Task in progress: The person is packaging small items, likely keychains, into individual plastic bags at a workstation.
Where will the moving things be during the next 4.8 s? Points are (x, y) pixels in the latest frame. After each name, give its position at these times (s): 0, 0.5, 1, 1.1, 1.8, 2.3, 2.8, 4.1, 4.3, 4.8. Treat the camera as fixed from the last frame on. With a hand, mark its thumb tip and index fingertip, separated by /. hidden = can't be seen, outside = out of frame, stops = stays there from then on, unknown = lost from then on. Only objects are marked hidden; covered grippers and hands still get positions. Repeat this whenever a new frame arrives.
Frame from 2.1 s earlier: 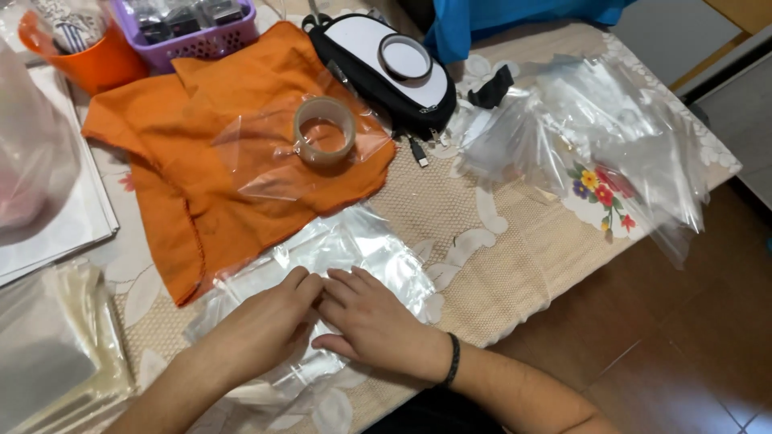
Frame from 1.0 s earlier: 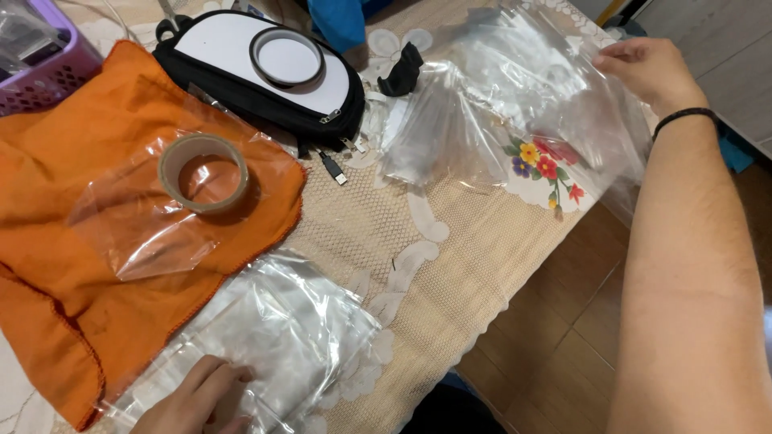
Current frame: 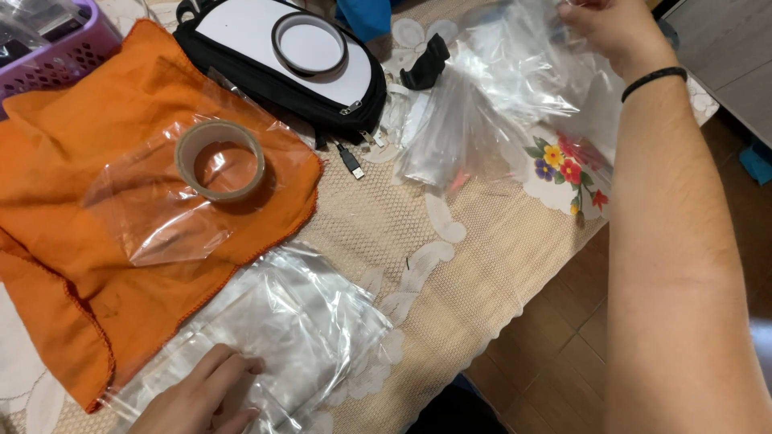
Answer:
bunch of clear plastic bags: (549, 72) (534, 73) (523, 70) (520, 70) (562, 37) (311, 211) (122, 387) outside outside outside
left hand: (262, 405)/(265, 369) (260, 408)/(266, 370) (260, 412)/(267, 374) (258, 413)/(267, 373) (256, 420)/(261, 384) (217, 407)/(230, 366) (82, 392)/(162, 362) outside/(208, 427) outside/(209, 426) (95, 406)/(148, 349)
right hand: (565, 6)/(568, 4) (553, 53)/(569, 44) (559, 26)/(558, 34) (553, 9)/(567, 27) outside (337, 186)/(346, 217) (216, 333)/(220, 315) (35, 378)/(22, 370) (18, 412)/(19, 397) (112, 253)/(99, 267)

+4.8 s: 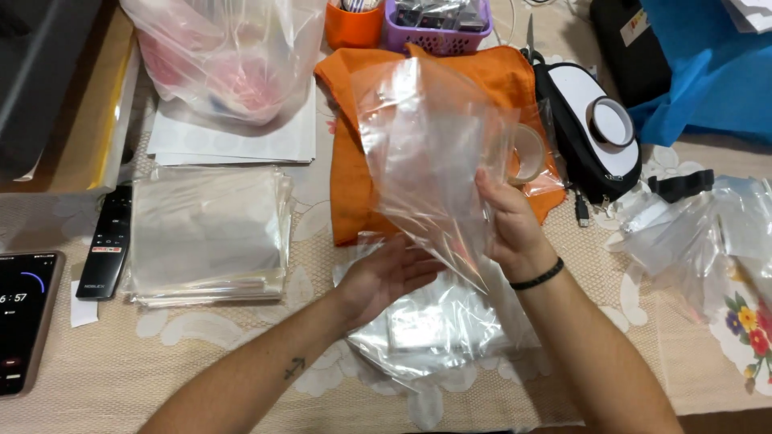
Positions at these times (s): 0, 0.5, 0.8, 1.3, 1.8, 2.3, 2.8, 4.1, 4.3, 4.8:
bunch of clear plastic bags: (432, 163) (463, 214) (504, 191) (572, 186) (608, 195) (605, 243) (699, 277) (522, 243) (515, 256) (623, 241)
left hand: (404, 241)/(431, 233) (413, 267)/(432, 250) (435, 282)/(436, 262) (429, 281)/(430, 261) (418, 269)/(414, 252) (404, 292)/(407, 240) (400, 311)/(406, 264) (447, 286)/(449, 274) (443, 289)/(441, 280) (420, 284)/(422, 270)
right hand: (478, 165)/(455, 167) (496, 225)/(476, 224) (527, 211)/(526, 201) (591, 199)/(591, 194) (617, 218)/(618, 215) (605, 270)/(609, 264) (751, 313)/(742, 298) (493, 259)/(480, 258) (516, 271)/(508, 269) (638, 264)/(657, 250)

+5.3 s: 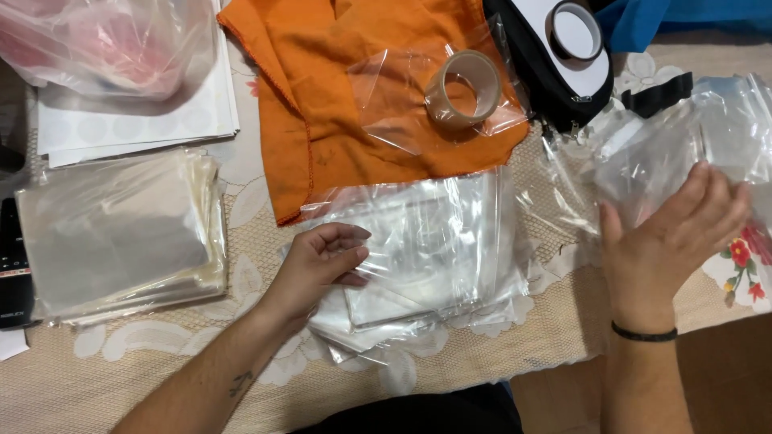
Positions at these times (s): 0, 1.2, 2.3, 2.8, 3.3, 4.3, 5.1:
clear plastic bag: hidden (435, 244) (423, 244) (456, 221) (435, 235) (422, 238) (415, 239)
left hand: (368, 254)/(370, 238) (360, 244)/(329, 235) (360, 243)/(367, 257) (362, 254)/(358, 248) (345, 261)/(339, 230) (369, 256)/(369, 246) (347, 247)/(325, 220)
right hand: (603, 203)/(695, 166) (408, 283)/(395, 259) (391, 297)/(404, 292) (492, 223)/(484, 224) (392, 264)/(395, 260) (420, 254)/(435, 210) (353, 306)/(339, 270)

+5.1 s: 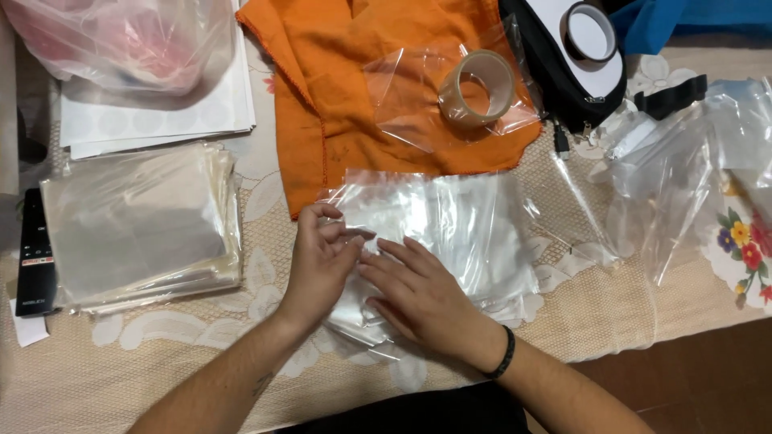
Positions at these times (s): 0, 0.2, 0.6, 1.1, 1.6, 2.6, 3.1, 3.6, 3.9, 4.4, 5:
clear plastic bag: (573, 211) (573, 211) (573, 211) (573, 211) (573, 211) (500, 240) (451, 245) (426, 250) (453, 255) (457, 261) (418, 259)
left hand: (360, 242)/(339, 215) (361, 254)/(343, 206) (370, 316)/(366, 266) (433, 267)/(445, 258) (484, 290)/(489, 234) (425, 230)/(455, 198) (409, 191)/(454, 204) (416, 194)/(450, 199) (424, 199)/(452, 218) (403, 280)/(371, 315) (361, 287)/(328, 307)
right hand: (366, 301)/(353, 264) (387, 337)/(397, 259) (410, 299)/(410, 265) (396, 296)/(426, 238) (496, 286)/(507, 245) (551, 211)/(539, 202) (493, 209)/(516, 175) (441, 256)/(461, 220) (527, 242)/(507, 234) (557, 269)/(557, 243) (421, 296)/(429, 271)

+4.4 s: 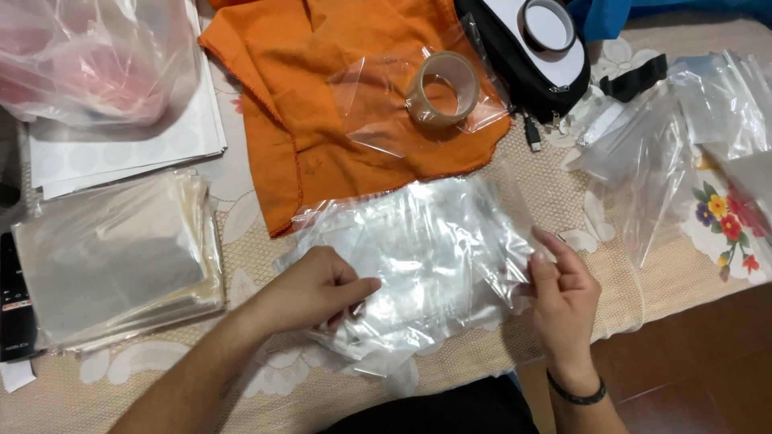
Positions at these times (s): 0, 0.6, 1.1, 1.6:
bunch of clear plastic bags: (645, 178) (645, 178) (645, 178) (665, 174)
clear plastic bag: (434, 259) (396, 262) (441, 250) (441, 250)
left hand: (382, 284)/(353, 322) (345, 295)/(312, 318) (451, 289)/(465, 256) (422, 294)/(436, 284)
right hand: (534, 258)/(533, 232) (402, 298)/(408, 272) (429, 296)/(432, 289) (662, 199)/(667, 200)

